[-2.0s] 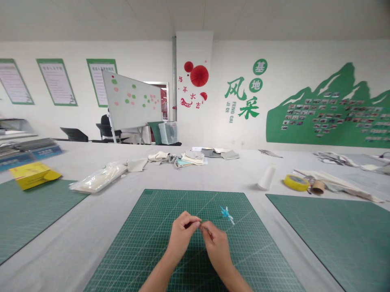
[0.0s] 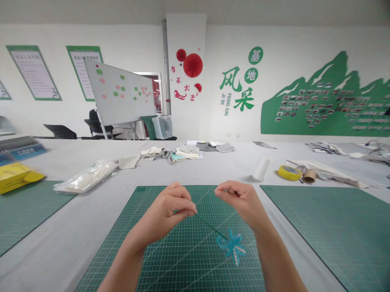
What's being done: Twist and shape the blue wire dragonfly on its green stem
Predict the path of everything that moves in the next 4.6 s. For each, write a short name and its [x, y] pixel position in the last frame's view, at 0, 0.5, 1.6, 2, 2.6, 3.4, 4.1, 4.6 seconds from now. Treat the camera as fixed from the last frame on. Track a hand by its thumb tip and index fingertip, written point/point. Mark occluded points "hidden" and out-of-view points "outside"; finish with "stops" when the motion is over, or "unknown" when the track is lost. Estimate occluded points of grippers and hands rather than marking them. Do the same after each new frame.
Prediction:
blue wire dragonfly on green stem: [230, 242] [224, 189] [224, 225] [235, 232] [216, 180] [219, 182] [218, 190] [229, 231]
left hand: [195, 210]/[199, 217] [184, 189]/[186, 191] [194, 207]/[199, 215] [192, 207]/[196, 211] [179, 186]/[182, 185] [182, 188]/[188, 187] [187, 191]/[191, 193] [196, 207]/[202, 213]
right hand: [216, 192]/[215, 195] [195, 199]/[195, 204] [217, 194]/[213, 200] [210, 190]/[210, 193] [188, 205]/[190, 209] [192, 199]/[190, 187] [201, 199]/[194, 200] [216, 190]/[213, 192]

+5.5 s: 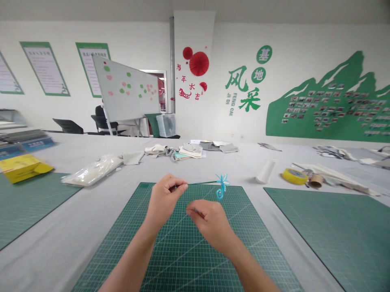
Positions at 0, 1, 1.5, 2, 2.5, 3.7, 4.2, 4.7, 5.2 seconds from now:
blue wire dragonfly on green stem: [220, 182] [235, 245] [223, 184] [218, 186] [230, 231] [220, 188] [229, 230] [231, 190] [221, 182]
left hand: [186, 185]/[188, 186] [200, 211]/[205, 217] [187, 186]/[188, 188] [186, 186]/[190, 188] [200, 207]/[204, 214] [189, 187]/[192, 189] [199, 207]/[204, 214] [191, 189]/[192, 191] [187, 185]/[188, 187]
right hand: [191, 210]/[187, 218] [218, 190]/[216, 194] [195, 202]/[192, 207] [195, 216]/[192, 225] [221, 194]/[214, 197] [199, 214]/[194, 222] [219, 193]/[214, 197] [202, 197]/[201, 202] [196, 211]/[192, 219]

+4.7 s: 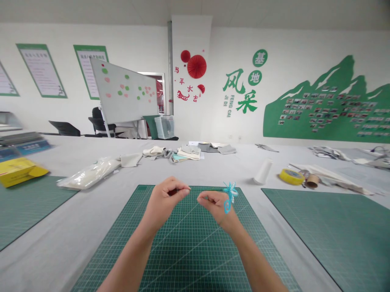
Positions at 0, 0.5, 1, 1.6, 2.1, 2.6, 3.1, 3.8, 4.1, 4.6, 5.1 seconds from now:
blue wire dragonfly on green stem: [229, 191] [219, 183] [226, 195] [238, 214] [221, 185] [221, 194] [235, 239] [221, 185] [219, 186] [221, 223] [242, 221]
left hand: [188, 191]/[190, 193] [185, 187]/[186, 189] [193, 198]/[198, 200] [194, 198]/[196, 202] [185, 187]/[187, 189] [189, 191]/[194, 194] [199, 209]/[204, 216] [185, 187]/[188, 189] [186, 188]/[189, 190] [196, 202]/[200, 207] [196, 201]/[198, 204]
right hand: [200, 199]/[199, 204] [194, 212]/[190, 221] [210, 204]/[203, 206] [206, 196]/[206, 201] [193, 211]/[190, 218] [199, 211]/[194, 217] [217, 193]/[215, 198] [194, 210]/[192, 217] [195, 213]/[191, 222] [215, 198]/[210, 201] [206, 196]/[206, 200]

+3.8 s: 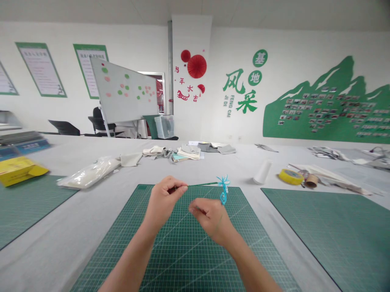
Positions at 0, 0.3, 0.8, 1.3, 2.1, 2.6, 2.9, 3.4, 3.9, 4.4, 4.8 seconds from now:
blue wire dragonfly on green stem: [221, 184] [219, 186] [221, 222] [241, 220] [220, 188] [219, 221] [234, 240] [233, 200] [223, 185] [225, 195] [232, 230]
left hand: [185, 187]/[187, 189] [186, 187]/[189, 189] [195, 202]/[200, 206] [196, 200]/[197, 203] [188, 188]/[191, 190] [195, 199]/[201, 204] [199, 209]/[205, 217] [191, 192]/[194, 195] [186, 187]/[189, 189] [192, 194]/[197, 195] [199, 208]/[204, 214]
right hand: [194, 209]/[191, 217] [194, 212]/[190, 221] [215, 198]/[209, 201] [205, 195]/[206, 200] [196, 212]/[192, 221] [214, 200]/[206, 202] [213, 195]/[211, 199] [199, 200]/[200, 205] [193, 211]/[190, 220] [207, 206]/[199, 209] [216, 195]/[213, 200]

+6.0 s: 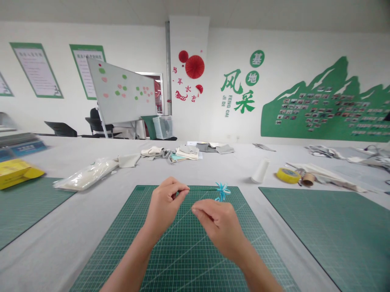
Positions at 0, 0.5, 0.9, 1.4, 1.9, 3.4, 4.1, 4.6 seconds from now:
blue wire dragonfly on green stem: [220, 191] [231, 231] [236, 213] [219, 185] [221, 192] [227, 190] [222, 196] [245, 251]
left hand: [186, 190]/[190, 193] [196, 207]/[202, 214] [192, 198]/[195, 201] [183, 188]/[186, 190] [186, 191]/[191, 193] [186, 190]/[189, 192] [189, 194]/[194, 196] [200, 211]/[204, 217]
right hand: [198, 210]/[192, 217] [216, 194]/[213, 201] [199, 198]/[200, 204] [192, 212]/[190, 223] [200, 211]/[195, 220] [193, 206]/[193, 212] [203, 207]/[196, 211] [211, 195]/[210, 200]

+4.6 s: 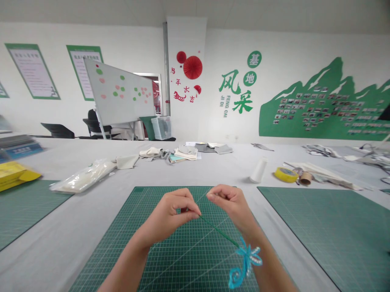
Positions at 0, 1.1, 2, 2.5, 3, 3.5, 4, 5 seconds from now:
blue wire dragonfly on green stem: [243, 251] [221, 196] [228, 195] [220, 184] [222, 191] [231, 209] [242, 235] hidden
left hand: [197, 212]/[202, 218] [187, 194]/[191, 196] [188, 194]/[190, 195] [182, 189]/[186, 189] [186, 192]/[192, 193] [193, 200]/[199, 204] [195, 205]/[199, 211] [190, 198]/[195, 203]
right hand: [209, 195]/[208, 200] [201, 209]/[194, 213] [195, 204]/[197, 210] [190, 211]/[188, 220] [200, 213]/[197, 223] [209, 205]/[202, 209] [206, 194]/[206, 200] [207, 204]/[199, 208]

